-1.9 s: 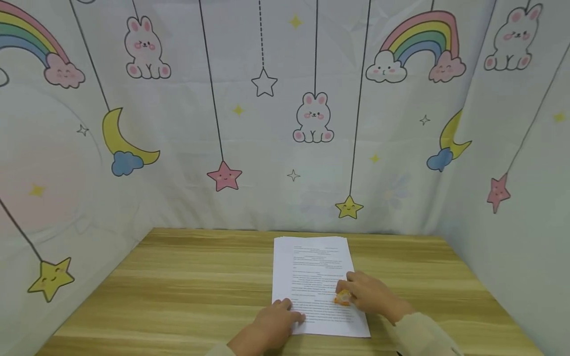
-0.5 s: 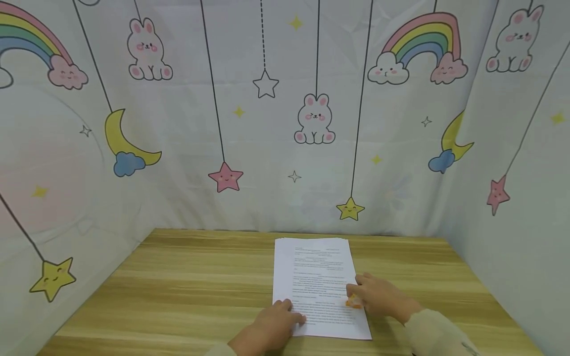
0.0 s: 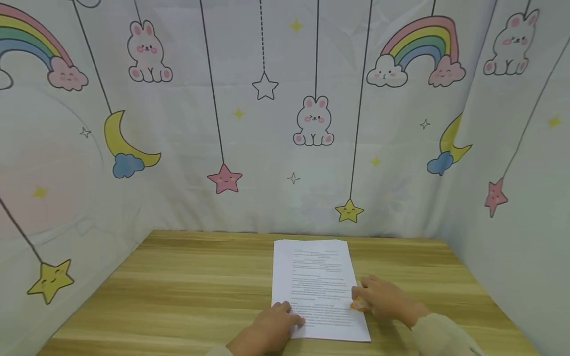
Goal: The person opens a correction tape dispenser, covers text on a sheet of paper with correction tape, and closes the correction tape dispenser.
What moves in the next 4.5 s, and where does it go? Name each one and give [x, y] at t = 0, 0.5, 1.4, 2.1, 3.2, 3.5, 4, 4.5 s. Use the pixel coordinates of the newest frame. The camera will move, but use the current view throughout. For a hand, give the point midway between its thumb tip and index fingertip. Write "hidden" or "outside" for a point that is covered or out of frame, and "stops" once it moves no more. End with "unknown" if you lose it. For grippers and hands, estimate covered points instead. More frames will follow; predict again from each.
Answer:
orange correction tape dispenser: [359, 304] [363, 300] [333, 298] [309, 300] [304, 302] [306, 302] [311, 303] [315, 303]
right hand: [352, 299] [358, 296] [328, 293] [304, 294] [296, 299] [297, 299] [304, 299] [309, 298]

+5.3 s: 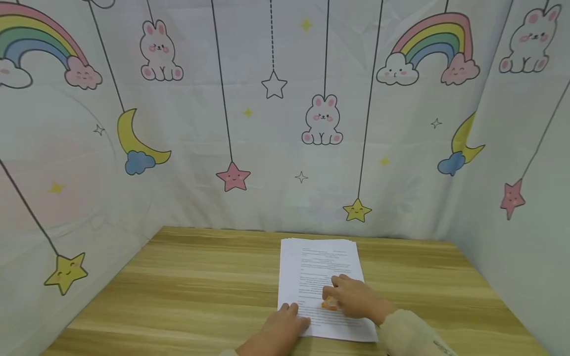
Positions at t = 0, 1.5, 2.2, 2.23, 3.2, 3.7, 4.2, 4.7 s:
orange correction tape dispenser: [330, 304] [351, 307] [363, 302] [366, 301] [356, 298] [346, 300] stops
right hand: [326, 298] [344, 300] [357, 297] [359, 297] [352, 294] [341, 294] stops

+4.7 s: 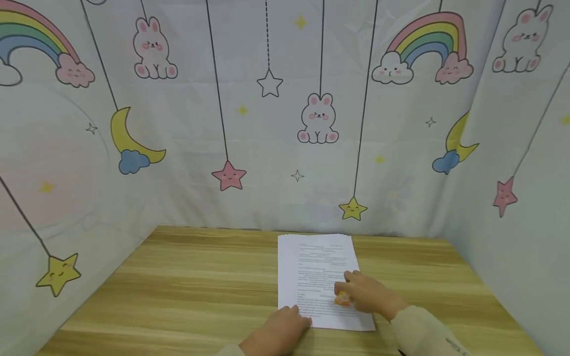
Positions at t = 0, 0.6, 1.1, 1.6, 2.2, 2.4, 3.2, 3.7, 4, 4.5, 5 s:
orange correction tape dispenser: [343, 299] [347, 299] [352, 299] [359, 300] [364, 300] [365, 300] [359, 296] [338, 296] [325, 295] [313, 292] [307, 298]
right hand: [338, 294] [341, 294] [346, 294] [354, 293] [355, 294] [356, 296] [354, 291] [332, 290] [319, 291] [308, 287] [301, 293]

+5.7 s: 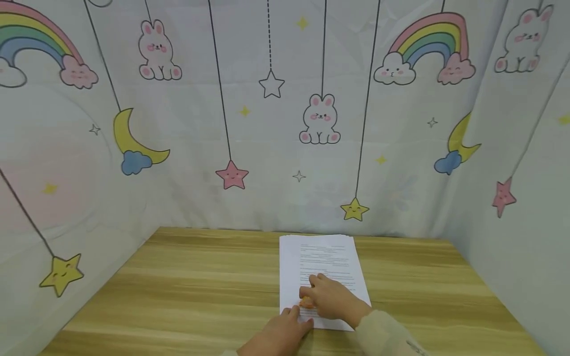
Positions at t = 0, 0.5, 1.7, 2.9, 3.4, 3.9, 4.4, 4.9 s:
orange correction tape dispenser: [306, 302] [309, 302] [324, 303] [345, 291] [352, 302] [346, 304] stops
right hand: [301, 298] [303, 298] [318, 298] [341, 288] [346, 296] [340, 299] stops

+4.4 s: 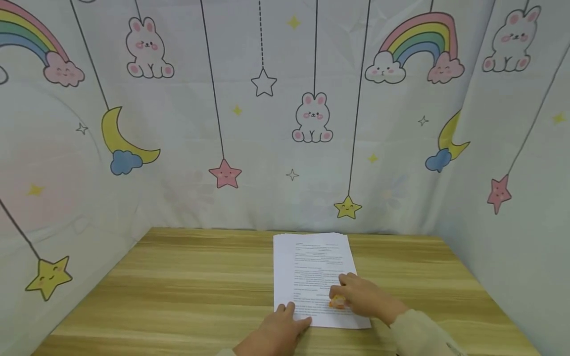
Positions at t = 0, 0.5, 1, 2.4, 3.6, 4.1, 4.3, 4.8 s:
orange correction tape dispenser: [338, 302] [338, 302] [343, 303] [361, 303] [341, 294] [324, 294] [316, 296] [307, 298]
right hand: [332, 298] [332, 297] [337, 298] [354, 298] [337, 290] [319, 290] [311, 291] [303, 293]

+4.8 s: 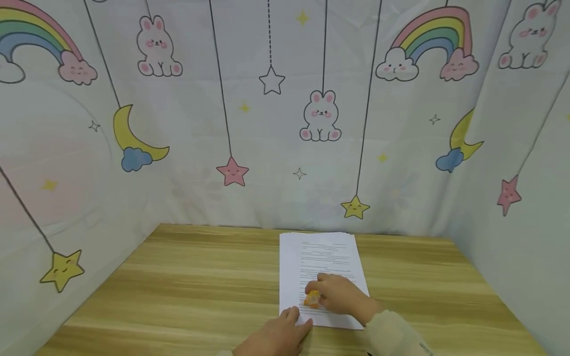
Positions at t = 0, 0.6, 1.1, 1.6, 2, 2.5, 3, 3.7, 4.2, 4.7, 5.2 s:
orange correction tape dispenser: [313, 298] [313, 301] [313, 302] [316, 302] [318, 303] [324, 303] [331, 305] [338, 300] [349, 297] [350, 305] [345, 306]
right hand: [309, 292] [307, 296] [305, 298] [309, 297] [311, 298] [316, 299] [321, 301] [334, 295] [345, 293] [346, 299] [340, 300]

